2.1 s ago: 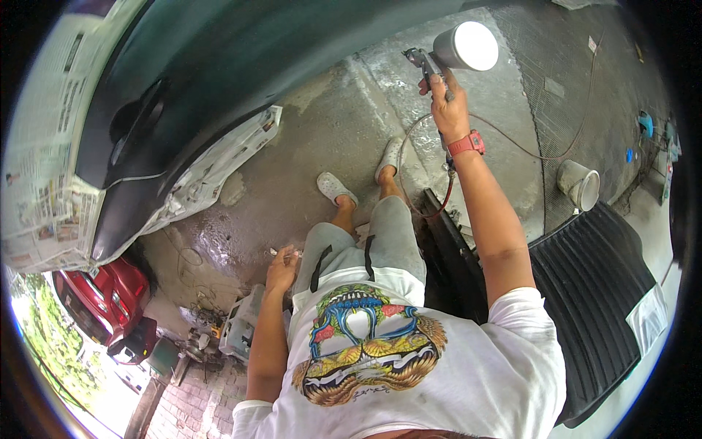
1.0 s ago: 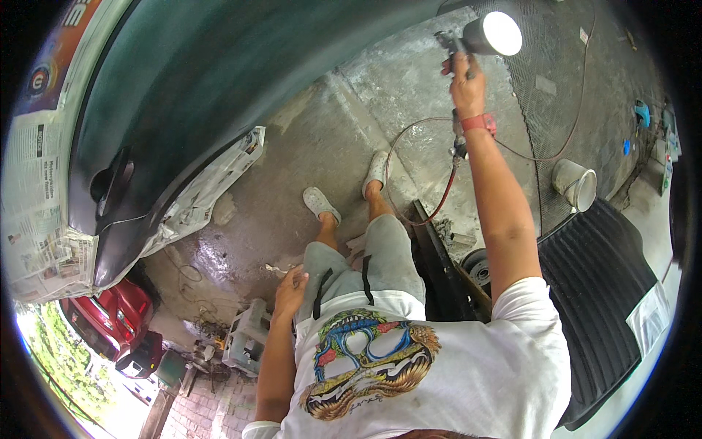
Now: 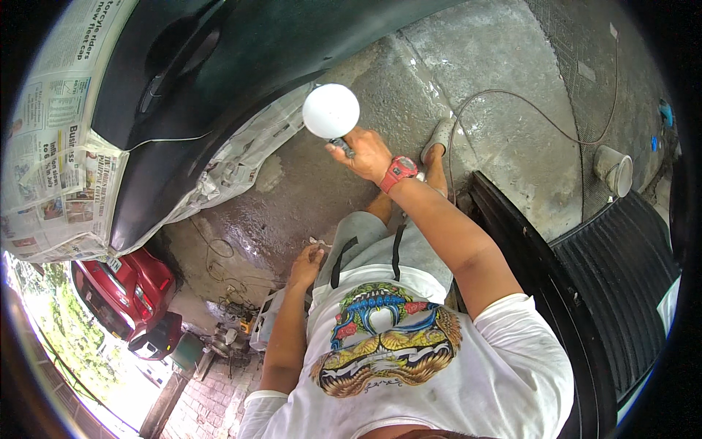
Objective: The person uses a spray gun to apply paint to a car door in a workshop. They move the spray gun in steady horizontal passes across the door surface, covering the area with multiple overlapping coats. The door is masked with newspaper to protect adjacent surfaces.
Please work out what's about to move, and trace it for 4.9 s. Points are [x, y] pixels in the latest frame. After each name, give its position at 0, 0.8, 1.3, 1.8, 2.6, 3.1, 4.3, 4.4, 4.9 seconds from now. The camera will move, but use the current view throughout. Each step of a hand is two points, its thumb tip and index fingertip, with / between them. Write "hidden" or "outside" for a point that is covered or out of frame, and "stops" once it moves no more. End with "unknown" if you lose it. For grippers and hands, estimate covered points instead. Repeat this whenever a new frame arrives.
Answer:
spray gun with white-lidded cup: [331, 117] [477, 47] [539, 18] [561, 9] [433, 74] [352, 103] [529, 19] [533, 21] [520, 20]
red air hose: [494, 91] [537, 75] [514, 128] [510, 127] [519, 72] [474, 94] [501, 95] [501, 94] [491, 90]
left hand: [322, 250]/[317, 246] [359, 235]/[351, 229] [407, 209]/[397, 201] [408, 214]/[398, 207] [388, 224]/[381, 215] [432, 252]/[434, 233] [490, 212]/[483, 206] [492, 210]/[484, 204] [486, 217]/[481, 208]
right hand: [328, 148]/[337, 136] [462, 64]/[460, 61] [531, 27]/[525, 30] [552, 9]/[546, 12] [419, 91]/[423, 92] [354, 126]/[361, 123] [531, 18]/[523, 22] [537, 15]/[529, 19] [514, 24]/[510, 26]

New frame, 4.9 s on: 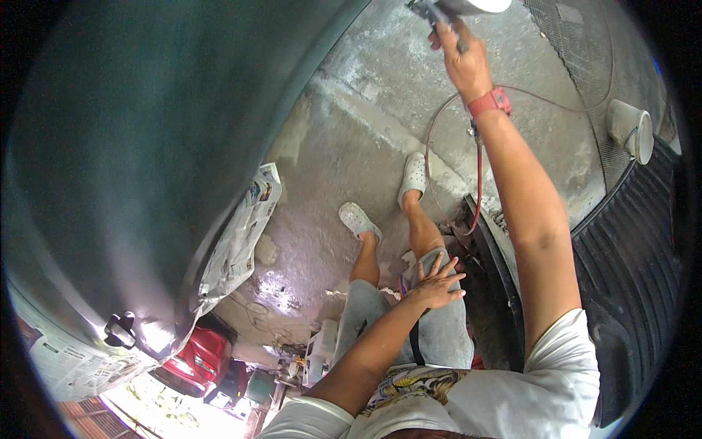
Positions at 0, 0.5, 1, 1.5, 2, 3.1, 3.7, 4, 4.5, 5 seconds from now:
spray gun with white-lidded cup: [448, 9] [351, 160] [287, 214] [364, 118] [434, 35] [365, 111] [289, 188] [303, 147] [390, 73] [440, 41]
red air hose: [428, 165] [428, 127] [408, 166] [436, 117] [445, 151] [443, 112] [427, 171] [430, 161] [451, 102] [454, 152]
left hand: [462, 294]/[461, 276] [443, 308]/[445, 289] [435, 285]/[444, 280] [451, 275]/[448, 256] [460, 262]/[453, 252] [451, 270]/[449, 258] [404, 266]/[425, 255] [410, 261]/[430, 251] [450, 261]/[451, 248] [463, 260]/[457, 250]
right hand: [439, 25]/[437, 25] [339, 192]/[345, 179] [297, 239]/[303, 224] [350, 154]/[355, 139] [433, 44]/[425, 37] [356, 134]/[361, 127] [303, 204]/[306, 189] [311, 170]/[317, 162] [378, 90]/[379, 78] [432, 25]/[432, 18]

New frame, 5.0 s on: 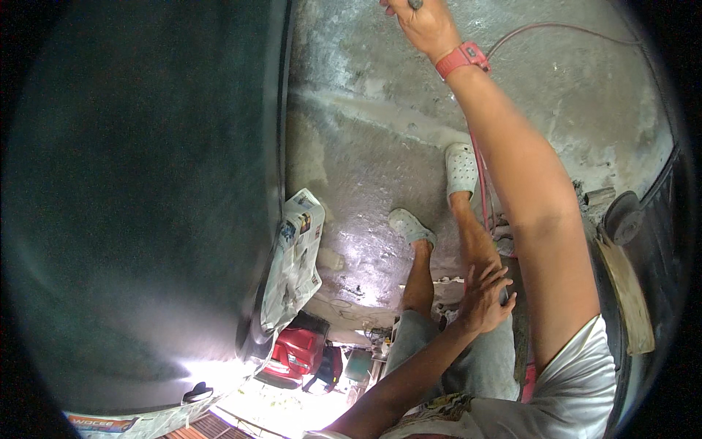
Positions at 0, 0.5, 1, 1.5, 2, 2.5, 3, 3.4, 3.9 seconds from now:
spray gun with white-lidded cup: [414, 3] [350, 118] [322, 192] [299, 227] [326, 178] [376, 92] [340, 176] [317, 263] [333, 278]
red air hose: [484, 187] [468, 101] [457, 169] [446, 197] [410, 193] [439, 243] [414, 194] [417, 245] [385, 280]
right hand: outside [355, 145]/[357, 131] [334, 211]/[338, 193] [318, 246]/[319, 226] [325, 205]/[329, 182] [358, 79]/[357, 76] [336, 210]/[346, 190] [327, 283]/[333, 265] [335, 297]/[334, 285]

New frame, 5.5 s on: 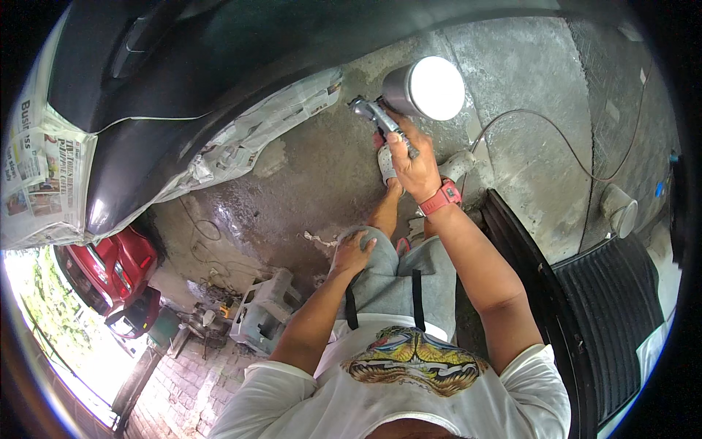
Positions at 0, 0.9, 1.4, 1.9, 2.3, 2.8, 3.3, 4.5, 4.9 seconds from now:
spray gun with white-lidded cup: [404, 99] [359, 102] [534, 90] [321, 85] [570, 36] outside hidden hidden hidden
red air hose: [502, 114] [504, 132] [589, 204] [562, 266] [457, 285] [587, 337] [480, 296] [510, 361] outside
left hand: [374, 241]/[365, 231] [375, 239]/[364, 229] [358, 235]/[347, 224] [340, 234]/[332, 226] [342, 228]/[334, 221] unknown
right hand: [388, 132]/[387, 122] [352, 155]/[349, 138] [507, 126]/[482, 123] [311, 161]/[318, 136] [536, 79]/[492, 80] [344, 109]/[351, 100] [581, 15]/[507, 21] unknown

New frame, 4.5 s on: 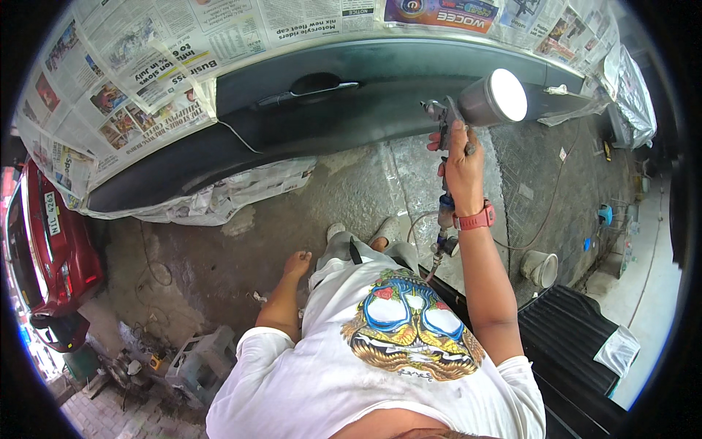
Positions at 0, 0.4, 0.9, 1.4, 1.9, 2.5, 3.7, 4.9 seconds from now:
spray gun with white-lidded cup: [472, 108] [427, 67] [511, 56] [568, 80] [586, 95] [582, 98] [459, 75] [577, 115]
red air hose: [412, 228] [418, 247] [446, 270] [473, 251] [485, 241] [479, 236] [481, 266] [470, 237]
left hand: [310, 252]/[303, 252] [310, 241]/[303, 239] [312, 252]/[306, 252] [324, 247]/[318, 247] [335, 251]/[327, 254] [331, 255]/[323, 256] [310, 254]/[304, 255] [330, 254]/[321, 255]
right hand: [455, 119]/[440, 124] [429, 80]/[402, 98] [511, 53]/[490, 68] [566, 75]/[549, 81] [584, 89]/[569, 95] [577, 93]/[564, 101] [461, 88]/[436, 96] [573, 115]/[558, 118]

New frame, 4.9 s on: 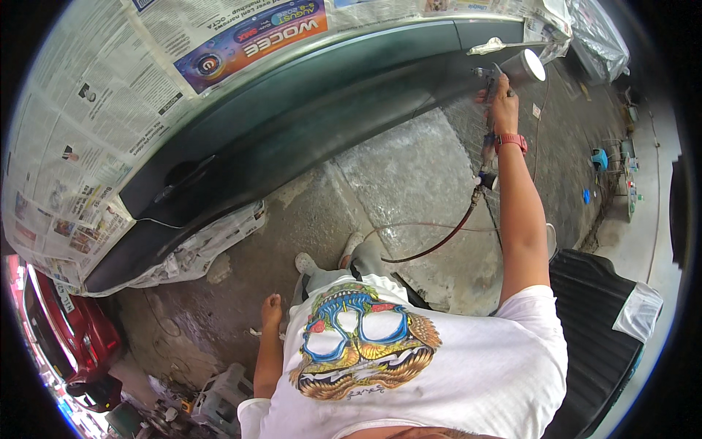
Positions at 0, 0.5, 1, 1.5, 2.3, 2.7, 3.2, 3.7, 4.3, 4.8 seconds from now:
spray gun with white-lidded cup: [509, 72] [447, 98] [294, 152] [326, 144] [479, 105] [503, 96] [458, 117] [330, 179] [284, 239] [288, 221]
red air hose: [397, 261] [390, 276] [415, 276] [362, 302] [411, 270] [409, 258] [388, 274] [321, 299] [348, 237] [349, 229]
left hand: [279, 294]/[274, 295] [276, 297]/[271, 297] [271, 293]/[267, 292] [268, 302]/[265, 302] [281, 291]/[276, 291] [282, 298]/[275, 297] [288, 310]/[282, 310] [270, 313]/[267, 312] [278, 298]/[277, 287] [300, 281]/[304, 276]
right hand: [501, 74]/[486, 84] [439, 113]/[421, 117] [282, 188]/[289, 176] [314, 174]/[318, 169] [469, 114]/[455, 122] [494, 97]/[481, 103] [451, 122]/[441, 130] [332, 196]/[324, 196] [273, 269]/[274, 253] [276, 253]/[278, 240]

